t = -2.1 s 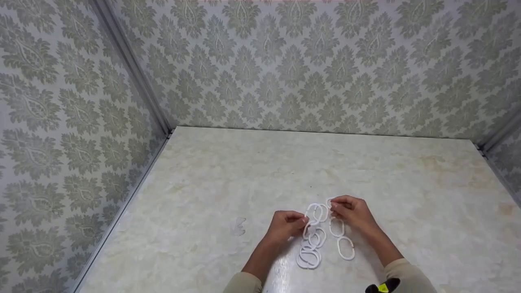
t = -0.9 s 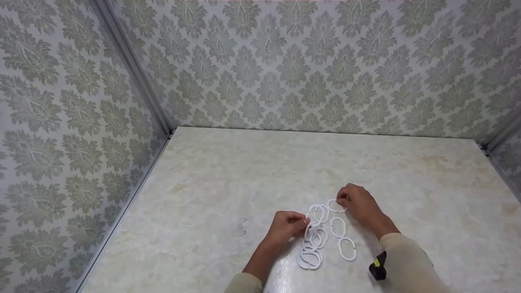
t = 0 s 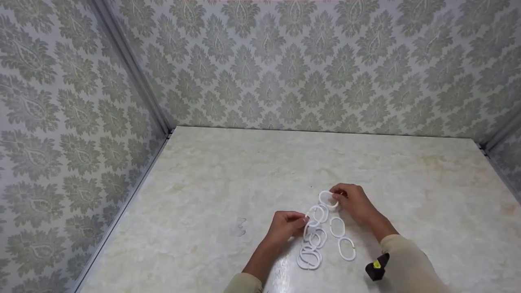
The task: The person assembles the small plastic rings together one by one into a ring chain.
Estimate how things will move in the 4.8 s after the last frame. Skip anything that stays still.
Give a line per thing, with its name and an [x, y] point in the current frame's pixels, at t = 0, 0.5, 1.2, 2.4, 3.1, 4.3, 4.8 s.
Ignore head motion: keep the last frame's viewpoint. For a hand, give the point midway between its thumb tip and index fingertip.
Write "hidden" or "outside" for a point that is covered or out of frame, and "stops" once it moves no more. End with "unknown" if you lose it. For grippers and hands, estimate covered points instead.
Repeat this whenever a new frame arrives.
white plastic ring chain: [311, 241] [312, 240] [311, 240] [312, 241] [315, 243] [283, 233] [274, 233]
white plastic ring: [328, 199] [317, 201] [312, 206] [318, 209] [332, 198] [326, 224] [320, 224]
left hand: [304, 218] [304, 217] [305, 218] [304, 218] [300, 230] [250, 219] [309, 222]
right hand: [326, 192] [315, 195] [311, 202] [316, 202] [330, 193] [325, 217] [320, 216]

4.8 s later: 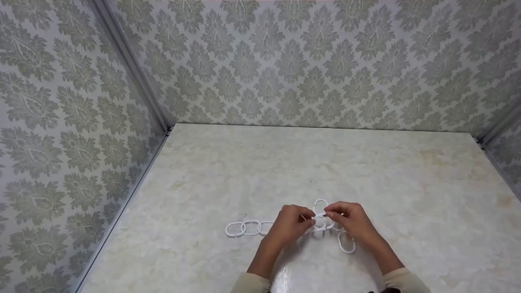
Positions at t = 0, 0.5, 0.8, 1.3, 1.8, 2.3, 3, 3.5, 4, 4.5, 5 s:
white plastic ring: [321, 218] [320, 214] [315, 208] [311, 206] [309, 203] [310, 203] [310, 204] [314, 210] [316, 214] stops
left hand: [310, 217] [309, 215] [305, 210] [303, 207] [300, 207] [300, 208] [302, 209] [306, 214] [306, 217] [309, 206] [312, 202]
right hand: [320, 210] [324, 199] [319, 202] [315, 207] [314, 203] [324, 195] [323, 197] [320, 198] [323, 198] stops

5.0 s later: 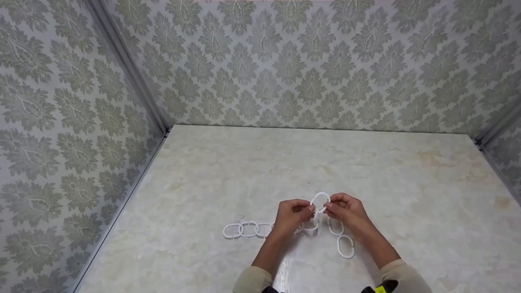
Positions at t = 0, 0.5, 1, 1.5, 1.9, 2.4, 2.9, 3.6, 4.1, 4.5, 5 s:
white plastic ring: [320, 203] [319, 202] [318, 201] [318, 201] [319, 202] [319, 204] [322, 207] [324, 210] [323, 213] [325, 220] [324, 223]
white plastic ring: [335, 225] [335, 225] [336, 226] [337, 222] [340, 213] [342, 205] [330, 198] [329, 201] [334, 202] [331, 206] [329, 207]
right hand: [321, 201] [330, 202] [326, 222] [328, 219] [332, 208] [335, 194] [327, 189] [325, 193] [327, 194] [326, 197] [324, 199]

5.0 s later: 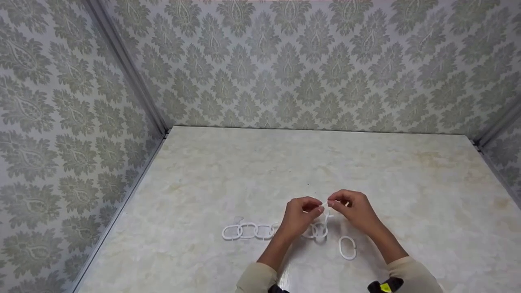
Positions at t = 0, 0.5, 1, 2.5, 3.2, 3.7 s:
white plastic ring: [347, 247] [347, 247] [347, 247] [355, 240] [355, 232] [345, 216]
right hand: [323, 200] [330, 194] [332, 230] [339, 237] [342, 224] [344, 209]

